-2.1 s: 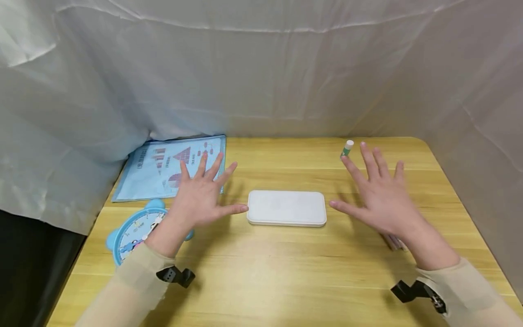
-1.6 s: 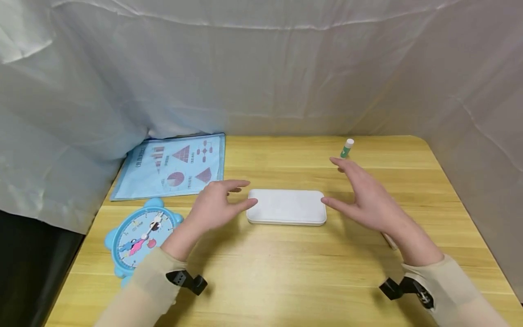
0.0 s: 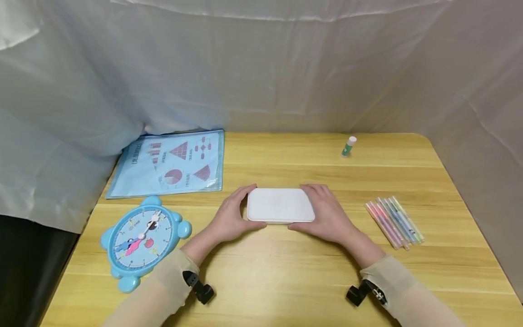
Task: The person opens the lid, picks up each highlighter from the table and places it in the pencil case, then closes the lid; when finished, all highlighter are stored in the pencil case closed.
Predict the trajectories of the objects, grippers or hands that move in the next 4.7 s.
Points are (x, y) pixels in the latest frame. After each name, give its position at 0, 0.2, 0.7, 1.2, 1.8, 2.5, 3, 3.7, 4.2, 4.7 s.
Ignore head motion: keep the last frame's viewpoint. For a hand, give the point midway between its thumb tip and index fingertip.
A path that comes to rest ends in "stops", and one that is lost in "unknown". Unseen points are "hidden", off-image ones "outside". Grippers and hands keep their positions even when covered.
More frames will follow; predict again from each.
white plastic pencil case: (281, 205) (281, 206) (281, 205) (283, 204) (288, 204) (288, 197) stops
right hand: (295, 205) (295, 206) (295, 207) (297, 201) (306, 184) (318, 166) stops

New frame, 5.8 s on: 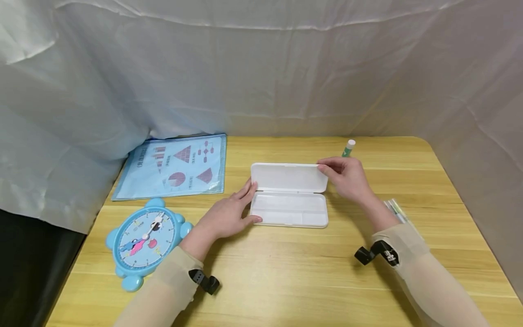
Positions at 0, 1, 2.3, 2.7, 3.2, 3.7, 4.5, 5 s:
orange-pink highlighter: (379, 224) (379, 224) (379, 224) (377, 227) (375, 219) (358, 200) (324, 188) (302, 191)
right hand: (320, 165) (359, 187) (389, 238) (384, 239) (383, 230) (368, 208) (333, 191) (311, 193)

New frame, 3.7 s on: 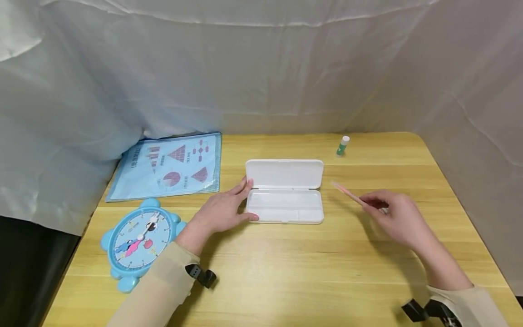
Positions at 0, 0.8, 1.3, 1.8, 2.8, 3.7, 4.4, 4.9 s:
orange-pink highlighter: (352, 196) (319, 185) (297, 189) (281, 195) (275, 204) stops
right hand: (362, 204) (327, 188) (306, 191) (290, 197) (287, 199) (336, 197) (381, 213) (386, 228)

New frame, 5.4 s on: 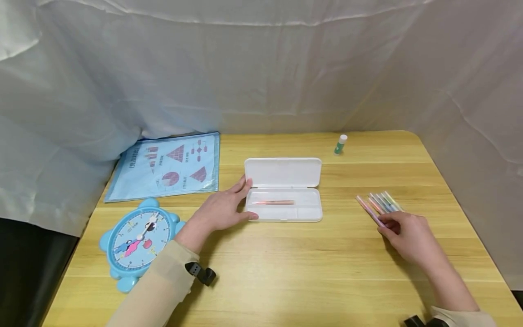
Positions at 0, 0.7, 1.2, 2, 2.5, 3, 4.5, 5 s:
pink and purple highlighter: (374, 216) (366, 207) (346, 189) (303, 183) (283, 187) (274, 197) stops
pale yellow highlighter: (395, 204) (398, 198) (401, 201) (408, 207) stops
right hand: (379, 225) (374, 214) (355, 196) (313, 188) (294, 189) (283, 195) (334, 195) (373, 202)

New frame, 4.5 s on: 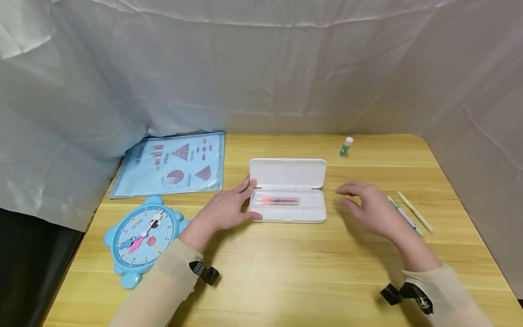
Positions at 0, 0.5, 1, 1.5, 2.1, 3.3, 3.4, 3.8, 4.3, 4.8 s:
orange-pink highlighter: (383, 224) (383, 224) (383, 224) (384, 225) (367, 209) (301, 188) (295, 188) (279, 192) (276, 195) (277, 196)
right hand: (338, 197) (377, 206) (392, 232) (389, 234) (376, 217) (308, 190) (303, 190) (288, 194) (287, 197) (293, 195)

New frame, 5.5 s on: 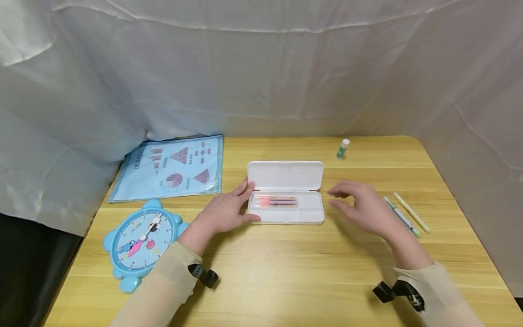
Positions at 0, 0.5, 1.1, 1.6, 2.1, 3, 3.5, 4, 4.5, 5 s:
gray-green highlighter: (390, 217) (390, 217) (390, 217) (387, 220) (367, 209) (309, 191) (284, 191) (276, 195) stops
right hand: (330, 199) (382, 209) (399, 230) (396, 231) (379, 219) (321, 196) (296, 193) (291, 197) (296, 193) (324, 192)

